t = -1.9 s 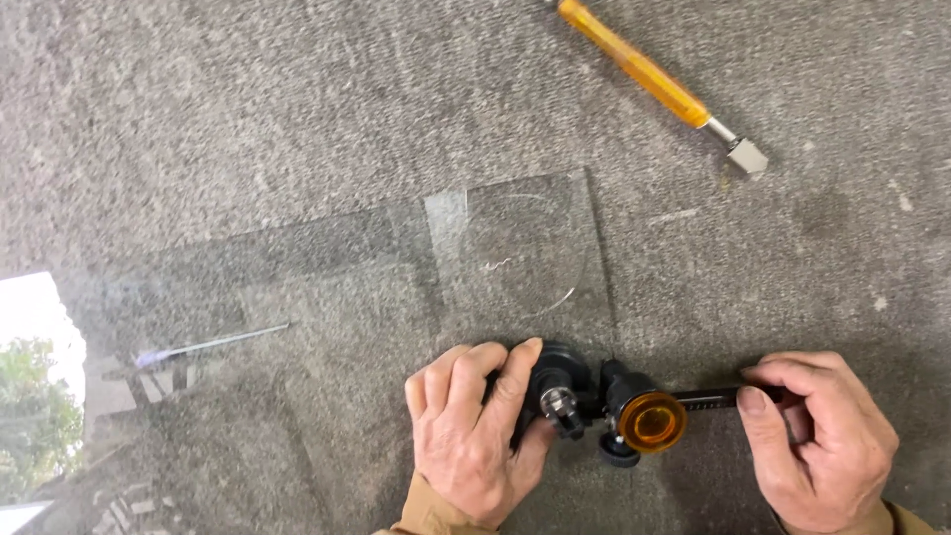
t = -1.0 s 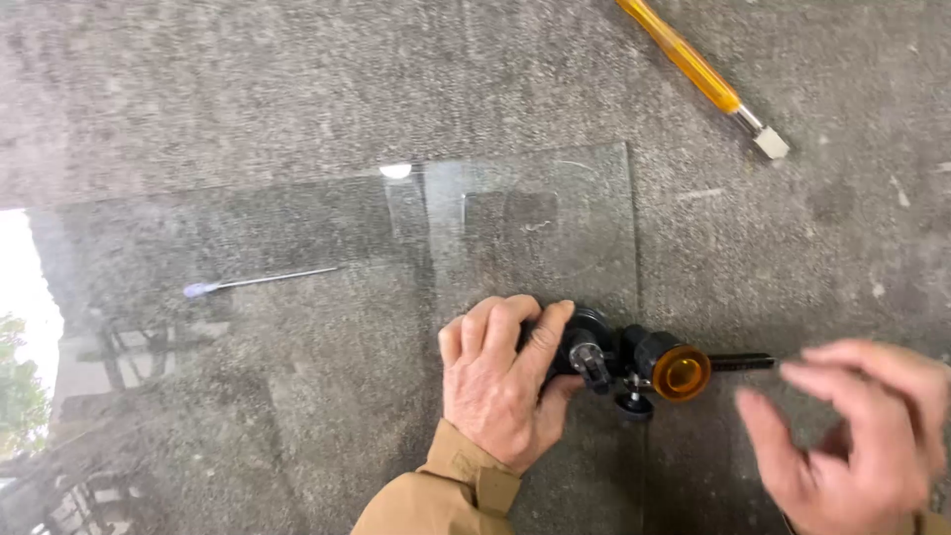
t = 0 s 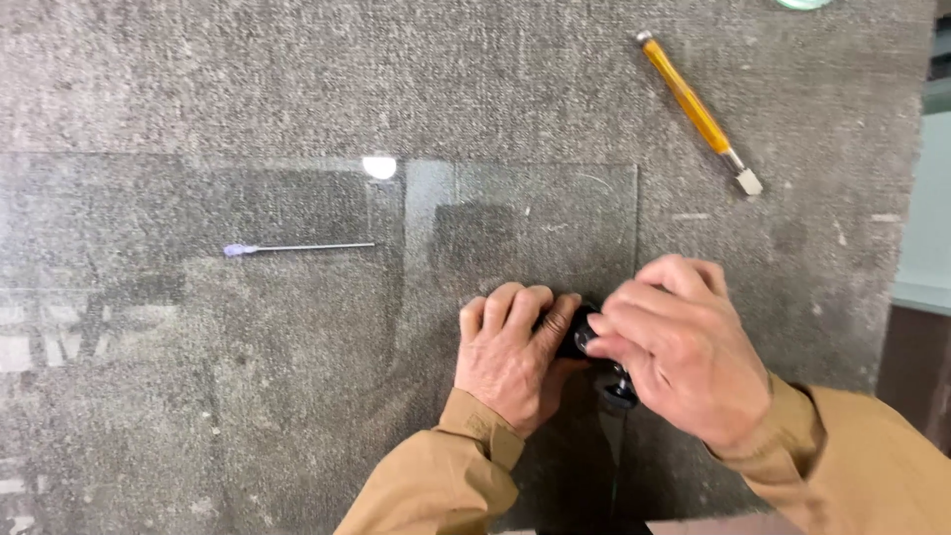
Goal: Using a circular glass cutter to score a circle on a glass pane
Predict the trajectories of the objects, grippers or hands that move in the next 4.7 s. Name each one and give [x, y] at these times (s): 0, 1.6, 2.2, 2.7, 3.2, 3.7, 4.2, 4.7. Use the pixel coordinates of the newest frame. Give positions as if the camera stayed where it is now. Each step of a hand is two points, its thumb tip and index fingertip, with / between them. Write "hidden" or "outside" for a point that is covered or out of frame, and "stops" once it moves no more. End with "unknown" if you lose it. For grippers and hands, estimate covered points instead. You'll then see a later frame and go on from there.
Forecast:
black circular glass cutter with amber knob: [602, 345] [634, 346] stops
purple-tipped swab: [300, 247] hidden [827, 404] [818, 379] [805, 343] [786, 292] [630, 286] [670, 313]
left hand: [586, 352]/[575, 297] [358, 402]/[268, 373] [439, 395]/[429, 394] unknown
right hand: [583, 336]/[619, 345] outside [835, 447]/[826, 437] [720, 376]/[713, 376] [756, 389]/[740, 376] [816, 317]/[807, 310] [684, 267]/[668, 274] [720, 348]/[701, 331]

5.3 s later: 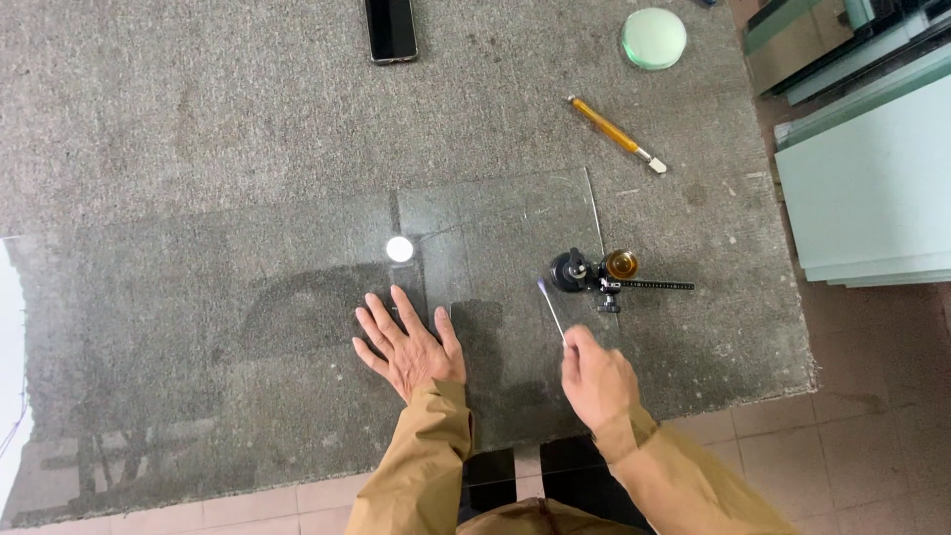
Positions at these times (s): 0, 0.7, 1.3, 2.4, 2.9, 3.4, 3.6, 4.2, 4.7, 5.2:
black circular glass cutter with amber knob: [608, 278] [608, 278] [608, 278] [592, 246] [583, 243] [597, 247] [614, 264] [571, 304] [512, 279] [505, 285]
purple-tipped swab: [554, 314] [573, 340] [418, 237] [413, 244] stops
left hand: [440, 314]/[393, 291] [442, 315]/[393, 292] [435, 321]/[376, 301] stops
right hand: [574, 351]/[572, 354] [600, 381]/[596, 376] [429, 273]/[438, 271] [609, 178]/[626, 197] [565, 177]/[582, 186] [614, 184]/[638, 168] [662, 226]/[674, 212] [572, 374]/[593, 401] [537, 320]/[561, 297] [526, 303]/[511, 241]

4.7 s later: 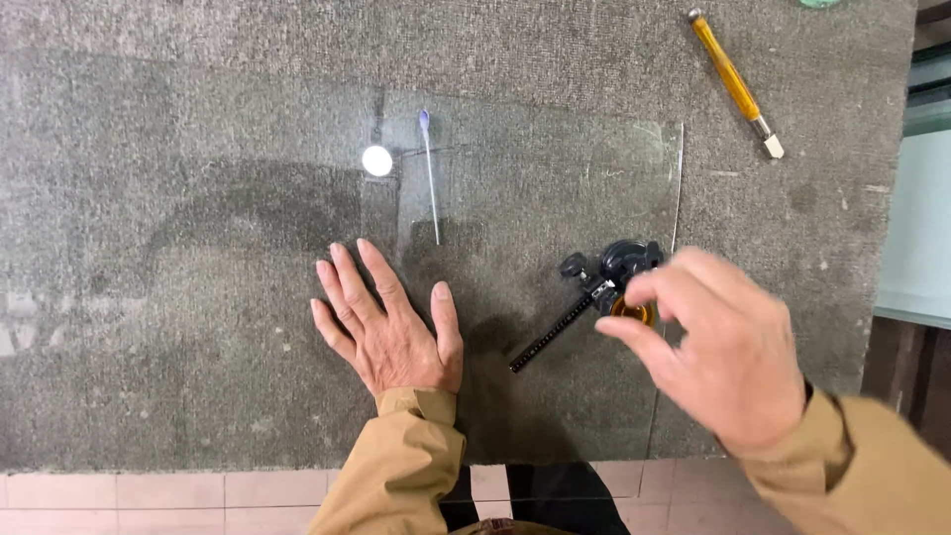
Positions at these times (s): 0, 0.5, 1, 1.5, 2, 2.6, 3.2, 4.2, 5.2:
black circular glass cutter with amber knob: [603, 290] [573, 287] [667, 236] [667, 252] [667, 252] [725, 234] [755, 224] [557, 312] [576, 324]
yellow-handled pen glass cutter: [737, 85] [737, 85] [737, 85] [737, 85] [737, 85] [737, 85] [737, 85] [683, 305] [785, 236]
left hand: [442, 287]/[366, 247] [445, 287]/[365, 247] [444, 287]/[364, 247] [457, 286]/[372, 242] [468, 300]/[407, 250] [652, 325]/[632, 239] [643, 297]/[633, 251] [498, 338]/[479, 325] [518, 348]/[471, 308]
right hand: [595, 336]/[639, 313] [565, 294]/[571, 208] [669, 204]/[745, 164] [564, 175]/[568, 137] [476, 205]/[473, 193] [661, 268]/[646, 239] [630, 277]/[631, 259] [703, 325]/[705, 314] [789, 262]/[811, 257]

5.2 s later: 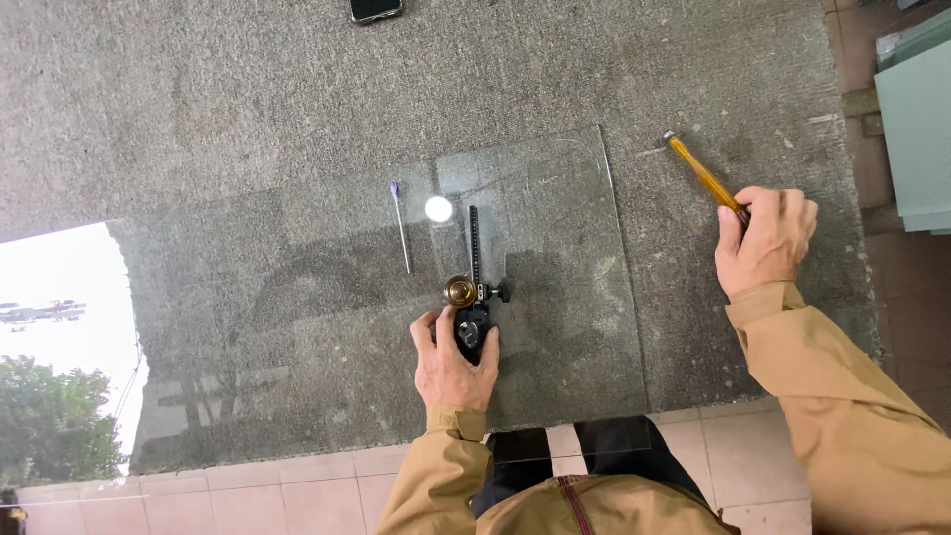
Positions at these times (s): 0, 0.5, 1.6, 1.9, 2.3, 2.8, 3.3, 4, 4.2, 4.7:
black circular glass cutter with amber knob: [474, 297] [475, 298] [624, 308] [620, 314] [621, 315] [623, 315] [595, 295] [625, 311] [631, 329] [626, 319]
left hand: [495, 332]/[455, 308] [491, 334]/[461, 298] [590, 341]/[580, 290] [592, 332]/[577, 298] [595, 338]/[577, 296] [598, 334]/[578, 298] [580, 329]/[573, 298] [594, 339]/[577, 300] stops
right hand: [728, 209]/[745, 199] [481, 240]/[495, 248] [706, 307]/[708, 307] [716, 314]/[720, 316] [717, 305]/[725, 304] [714, 289]/[724, 285] [632, 214]/[635, 197] [705, 258]/[705, 258] [730, 317]/[727, 315] [675, 332]/[692, 322]

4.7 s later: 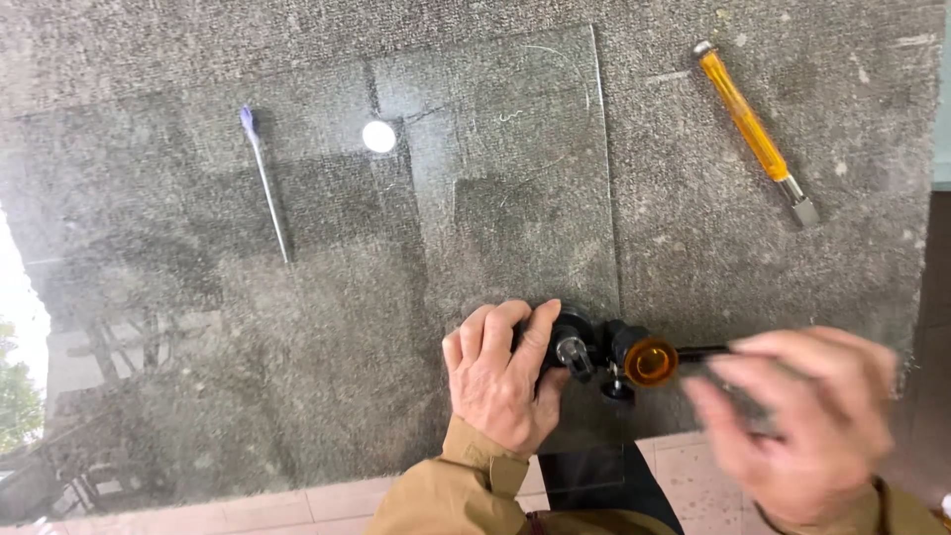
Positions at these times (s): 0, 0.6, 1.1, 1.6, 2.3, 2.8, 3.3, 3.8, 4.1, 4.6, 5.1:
black circular glass cutter with amber knob: [618, 354] [576, 366] [576, 361] [589, 362] [622, 353] stops
purple-tipped swab: [266, 184] [266, 184] [266, 184] [266, 184] [266, 184] [221, 179] [621, 159] [628, 287] [646, 298] [575, 286] [542, 367]
left hand: [567, 365]/[551, 303] [573, 369]/[551, 306] [556, 371]/[549, 300] [563, 364]/[551, 299] [384, 385]/[293, 361] [201, 348]/[111, 351] [200, 362]/[98, 366] [276, 307]/[190, 316] [279, 306]/[192, 318] stops
right hand: [685, 370]/[713, 358] [568, 394]/[574, 358] [546, 365]/[586, 354] [554, 327]/[589, 336] [470, 294]/[479, 303] [287, 190]/[283, 189] [642, 239]/[622, 211] [669, 287]/[676, 291] [697, 299]/[688, 301] [661, 271]/[658, 281] [608, 411]/[597, 403]

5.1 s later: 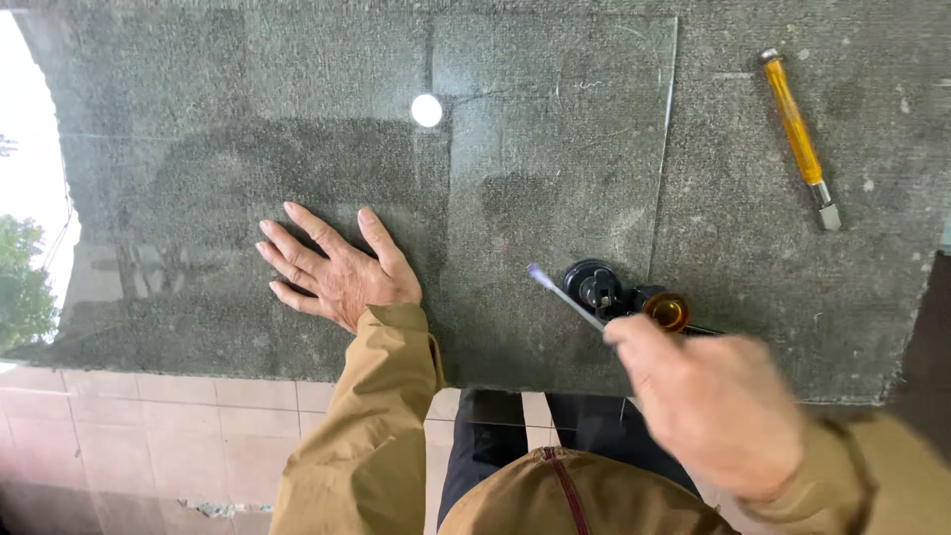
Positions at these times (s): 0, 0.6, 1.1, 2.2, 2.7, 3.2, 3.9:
black circular glass cutter with amber knob: [636, 305] [636, 305] [636, 305] [631, 322] [626, 311] [627, 318] [616, 342]
purple-tipped swab: [574, 303] [603, 357] [603, 386] [670, 162] stops
right hand: [623, 348]/[612, 344] [625, 401]/[615, 404] [631, 435]/[626, 429] [730, 350]/[739, 336] [753, 336]/[732, 340] [731, 331]/[741, 332] [662, 395]/[667, 402]

